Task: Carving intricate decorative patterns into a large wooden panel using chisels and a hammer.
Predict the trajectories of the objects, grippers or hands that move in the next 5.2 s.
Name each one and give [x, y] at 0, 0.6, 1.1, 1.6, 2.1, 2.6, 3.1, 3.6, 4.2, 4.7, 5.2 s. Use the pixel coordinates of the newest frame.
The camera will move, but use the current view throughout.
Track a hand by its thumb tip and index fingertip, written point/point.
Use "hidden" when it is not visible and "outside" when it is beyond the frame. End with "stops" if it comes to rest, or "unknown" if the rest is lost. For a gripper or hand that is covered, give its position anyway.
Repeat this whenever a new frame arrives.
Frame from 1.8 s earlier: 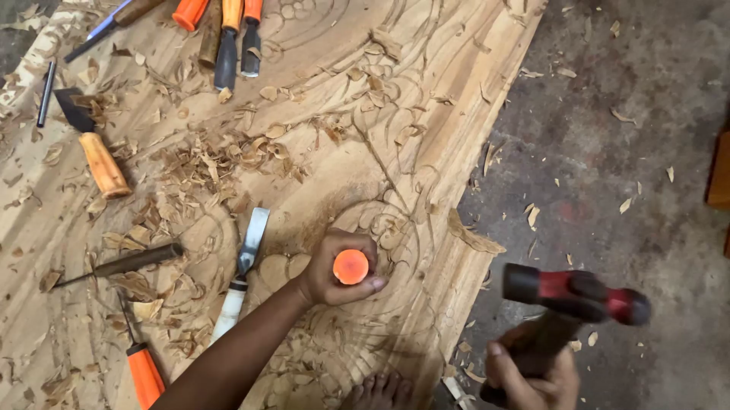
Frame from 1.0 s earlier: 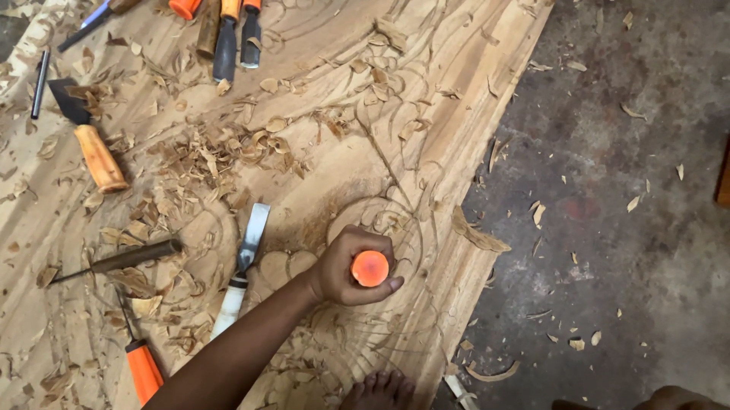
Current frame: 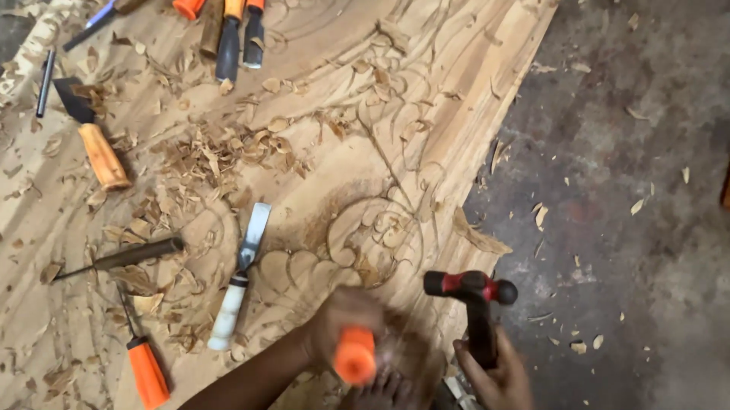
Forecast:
red and black ball-peen hammer: [474, 307] [531, 310] [441, 303] [463, 293] [451, 257] [434, 265] stops
orange-handled chisel with wide dark blade: [355, 351] [328, 263] [376, 283] [356, 314] [321, 317] [324, 309] stops
orange-handled chisel with narrow dark blade: [190, 7] [190, 7] [190, 7] [190, 7] [190, 7] [190, 7] [190, 7] [190, 7] outside outside [145, 72]
left hand: [376, 362]/[370, 337] [366, 258]/[354, 260] [403, 280]/[390, 270] [377, 328]/[378, 302] [335, 328]/[341, 290] [284, 258]/[276, 240] [203, 124]/[190, 102] [214, 55]/[187, 19] [196, 10]/outside [189, 33]/[178, 10] [181, 116]/[145, 97]
right hand: [457, 349]/[470, 327] [485, 354]/[498, 342] [458, 332]/[468, 318] [449, 328]/[453, 316] [393, 273]/[400, 250] [422, 215]/[424, 210] [437, 259]/[446, 242] [437, 257]/[442, 241] [440, 265]/[443, 251] [440, 258]/[443, 243] [444, 270]/[451, 252]

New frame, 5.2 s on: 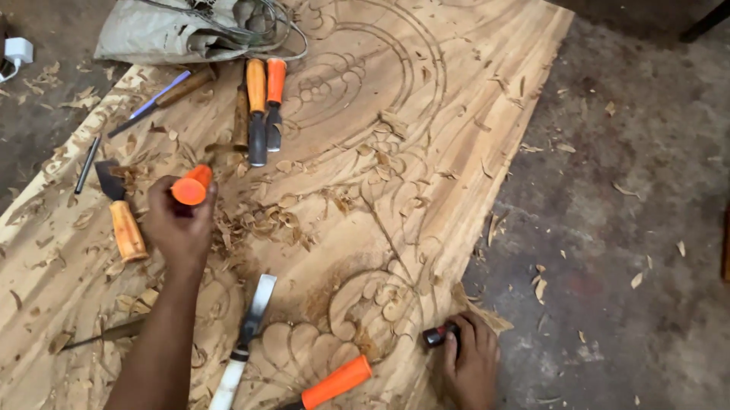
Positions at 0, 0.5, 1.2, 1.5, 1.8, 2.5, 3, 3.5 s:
red and black ball-peen hammer: [445, 338] [460, 351] [494, 344] outside [559, 357] [517, 364] [514, 365] outside
orange-handled chisel with narrow dark blade: [196, 184] [348, 284] [338, 276] [334, 274] [358, 298] [382, 323] [336, 267] [381, 279]
left hand: [213, 195]/[186, 181] [372, 268]/[366, 257] [373, 257]/[365, 254] [371, 258]/[365, 259] [391, 277]/[382, 276] [398, 325]/[393, 305] [372, 256]/[360, 259] [412, 266]/[397, 270]
right hand: [450, 335]/[456, 317] [458, 393]/[481, 368] [477, 404]/[497, 386] outside [483, 382]/[489, 363] outside/[507, 401] outside/[499, 396] outside/[492, 405]

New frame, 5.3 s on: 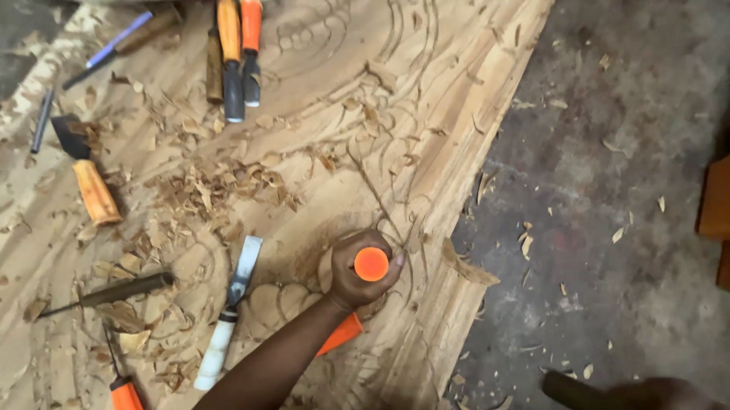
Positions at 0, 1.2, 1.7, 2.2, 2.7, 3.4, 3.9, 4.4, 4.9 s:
red and black ball-peen hammer: [582, 393] hidden [491, 325] [507, 336] [539, 380] [491, 320] [493, 326] [572, 393] [488, 336]
orange-handled chisel with narrow dark blade: [371, 264] [384, 258] [345, 234] [344, 241] [404, 264] [338, 243] [350, 243] [391, 267] [370, 273]
left hand: [398, 254]/[384, 256] [410, 246]/[395, 250] [376, 229]/[364, 231] [374, 231]/[359, 231] [429, 256]/[413, 257] [370, 254]/[356, 232] [382, 235]/[367, 233] [419, 255]/[397, 252] [411, 279]/[390, 269]

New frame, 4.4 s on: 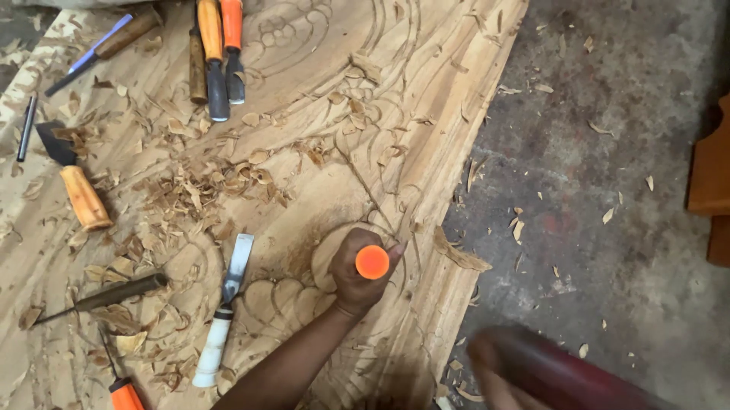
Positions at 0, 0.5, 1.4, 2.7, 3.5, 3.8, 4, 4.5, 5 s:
red and black ball-peen hammer: [553, 370] [474, 322] [424, 272] [568, 326] [489, 321] [492, 321] [496, 322] [509, 325] [555, 398]
orange-handled chisel with narrow dark blade: [372, 262] [350, 269] [377, 262] [349, 276] [325, 259] [343, 264] [346, 265] [349, 265] [370, 274]
left hand: [399, 248]/[376, 246] [391, 272]/[370, 263] [404, 265]/[391, 258] [380, 264]/[370, 268] [360, 245]/[348, 246] [373, 258]/[364, 260] [375, 261]/[368, 263] [379, 263]/[371, 264] [398, 267]/[385, 270]
right hand: [499, 370]/[494, 361] [460, 369]/[469, 357] [446, 330]/[449, 309] [501, 375]/[512, 364] [464, 369]/[474, 355] [464, 369]/[476, 354] [466, 368]/[480, 354] [475, 372]/[488, 356] [519, 362]/[535, 341]

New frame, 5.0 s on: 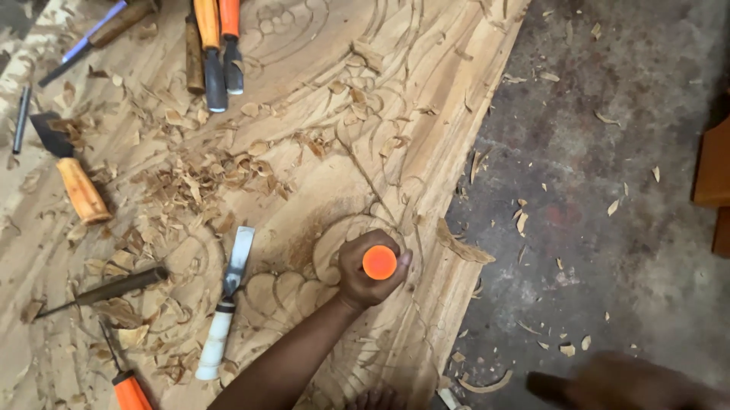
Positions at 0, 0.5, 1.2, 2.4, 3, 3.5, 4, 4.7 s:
red and black ball-peen hammer: [565, 389] [475, 313] [540, 311] [488, 321] [493, 318] [530, 347] [584, 391] [520, 328]
orange-handled chisel with narrow dark blade: [379, 263] [318, 220] [336, 237] [296, 245] [370, 265] [408, 220] [408, 261] [392, 321]
left hand: [408, 256]/[395, 259] [357, 239]/[350, 234] [367, 233]/[358, 234] [319, 228]/[294, 219] [402, 270]/[387, 271] [438, 232]/[422, 235] [433, 267]/[418, 266] [417, 341]/[409, 330]
right hand: [528, 353]/[545, 332] [468, 350]/[483, 324] [492, 354]/[505, 342] [478, 366]/[488, 353] [470, 368]/[482, 354] unknown

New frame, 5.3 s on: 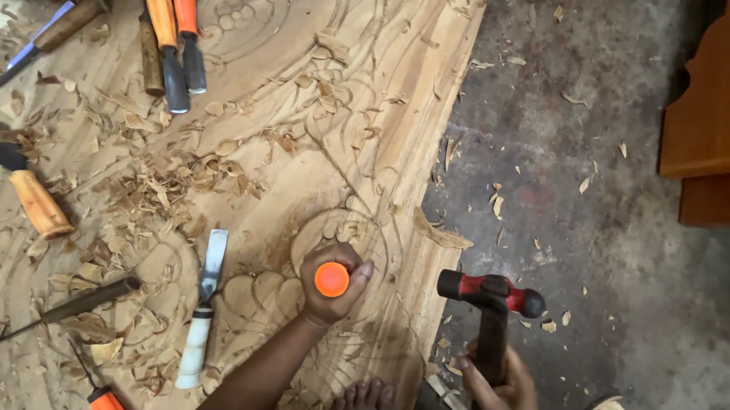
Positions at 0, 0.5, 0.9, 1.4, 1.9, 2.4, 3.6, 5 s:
red and black ball-peen hammer: [493, 317] [504, 363] [446, 320] [550, 309] [403, 292] [449, 285] [423, 315] [425, 313]
orange-handled chisel with wide dark blade: [301, 338] [301, 338] [301, 338] [301, 338] [301, 338] [301, 338] [301, 338] [282, 253]
orange-handled chisel with narrow dark blade: [332, 279] [354, 289] [326, 230] [310, 242] [348, 260] [231, 208] [265, 218] [198, 205]
left hand: [366, 266]/[353, 275] [385, 272]/[370, 277] [352, 219]/[347, 223] [335, 224]/[328, 230] [383, 248]/[369, 256] [253, 186]/[239, 188] [294, 216]/[282, 198] [322, 264]/[299, 218]
right hand: [463, 363]/[475, 349] [471, 344]/[471, 323] [448, 364]/[454, 333] [496, 352]/[505, 341] [448, 327]/[447, 297] [449, 341]/[458, 313] [412, 362]/[419, 353] [413, 364]/[419, 355]

